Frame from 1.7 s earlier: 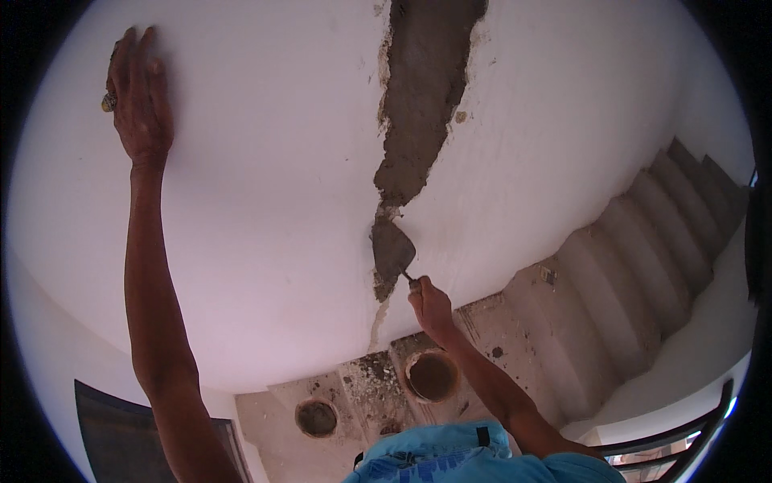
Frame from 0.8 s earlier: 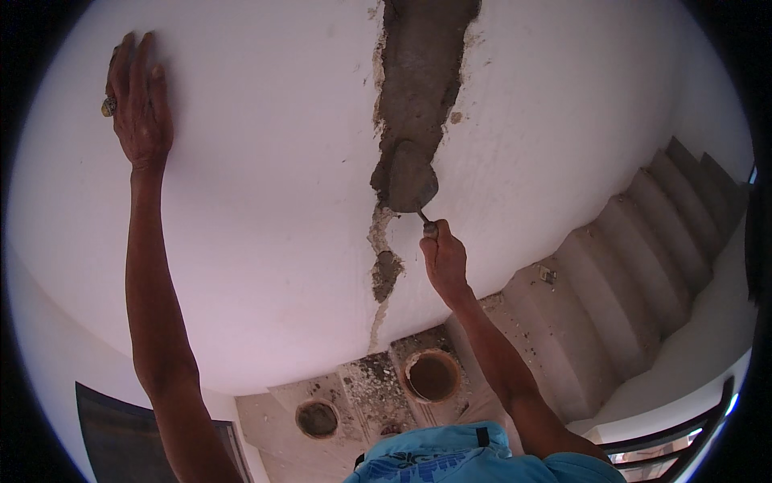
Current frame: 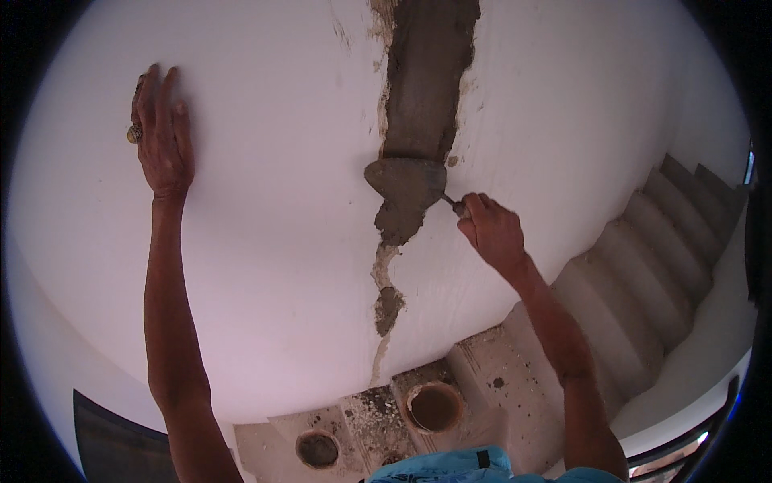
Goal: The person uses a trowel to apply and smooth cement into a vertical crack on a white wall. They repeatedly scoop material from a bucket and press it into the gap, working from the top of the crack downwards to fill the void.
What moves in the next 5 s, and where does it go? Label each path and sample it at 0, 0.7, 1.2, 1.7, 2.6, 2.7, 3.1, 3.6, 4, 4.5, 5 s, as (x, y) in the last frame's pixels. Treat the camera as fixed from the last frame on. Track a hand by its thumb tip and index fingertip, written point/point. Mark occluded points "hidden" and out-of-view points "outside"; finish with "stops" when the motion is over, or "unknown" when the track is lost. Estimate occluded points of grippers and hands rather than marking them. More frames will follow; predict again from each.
metal masonry trowel: (417, 184) (464, 41) (492, 11) outside outside (458, 2) outside outside outside outside outside
right hand: (462, 218)/(469, 208) (508, 85)/(517, 78) (513, 63)/(518, 70) (488, 21)/(495, 33) (490, 20)/(502, 32) (500, 32)/(511, 44) outside outside outside outside outside

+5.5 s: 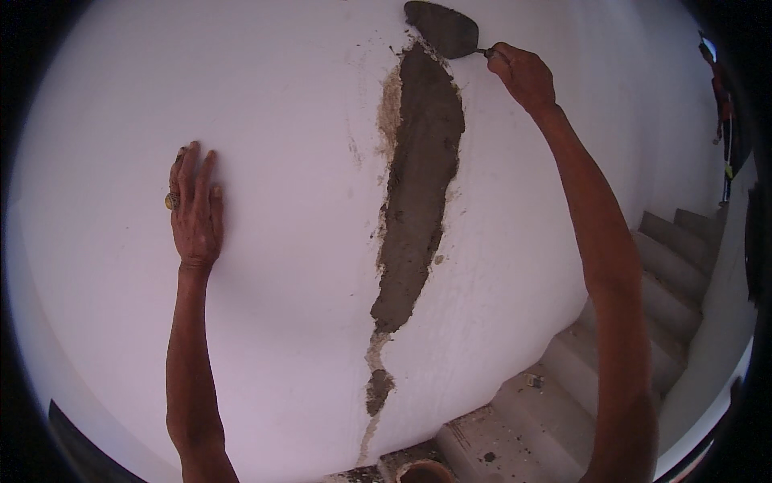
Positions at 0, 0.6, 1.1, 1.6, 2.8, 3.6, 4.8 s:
metal masonry trowel: (451, 34) (447, 43) (448, 34) (440, 41) (428, 38) (426, 48) (460, 115)
right hand: (489, 62)/(495, 62) (490, 66)/(494, 65) (484, 69)/(487, 61) (479, 73)/(482, 66) (469, 64)/(473, 60) (463, 87)/(465, 77) (491, 147)/(498, 146)

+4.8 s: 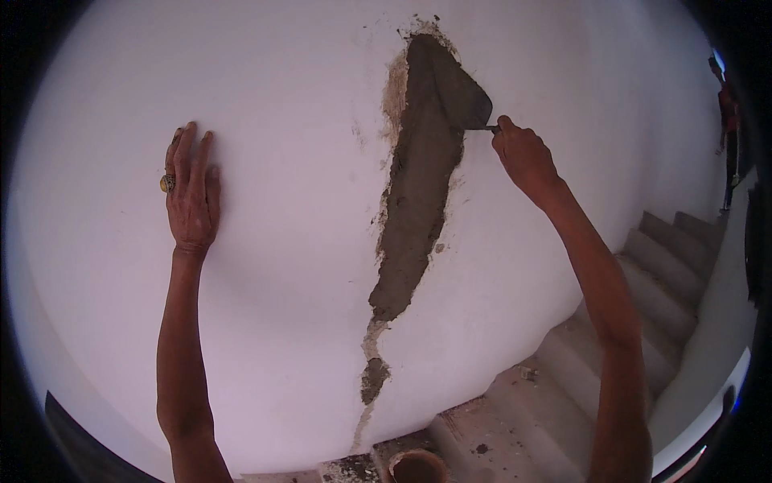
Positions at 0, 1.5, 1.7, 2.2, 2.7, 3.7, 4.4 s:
metal masonry trowel: (467, 103) (448, 21) (445, 18) (442, 17) (443, 11) (464, 18) (466, 50)
right hand: (498, 137)/(505, 136) (500, 43)/(493, 32) (496, 39)/(489, 27) (489, 40)/(483, 29) (489, 37)/(480, 25) (505, 46)/(500, 35) (509, 78)/(503, 67)

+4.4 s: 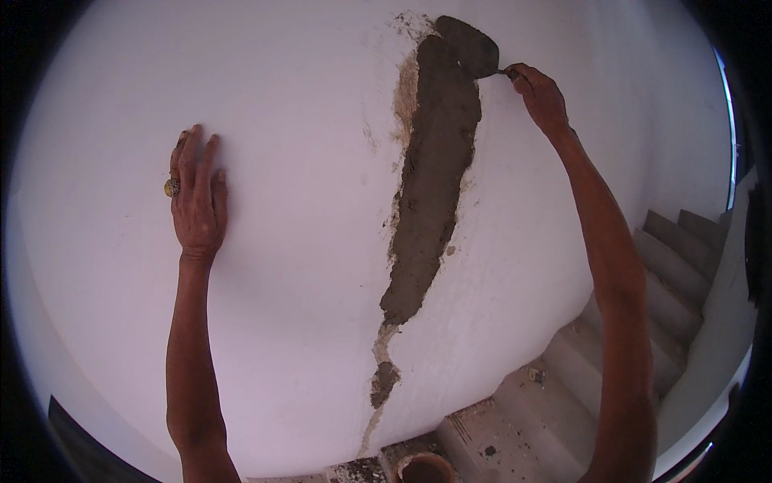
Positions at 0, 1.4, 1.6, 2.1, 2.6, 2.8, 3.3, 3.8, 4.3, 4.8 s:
metal masonry trowel: (473, 52) (488, 109) (485, 122) (495, 145) (483, 160) (471, 125) (458, 158) (445, 168) (434, 185) (429, 263)
right hand: (516, 79)/(509, 69) (517, 152)/(510, 135) (513, 170)/(509, 153) (520, 184)/(521, 170) (511, 206)/(506, 188) (503, 169)/(498, 151) (492, 202)/(496, 197) (468, 213)/(473, 207) (457, 241)/(465, 230) (459, 306)/(465, 295)

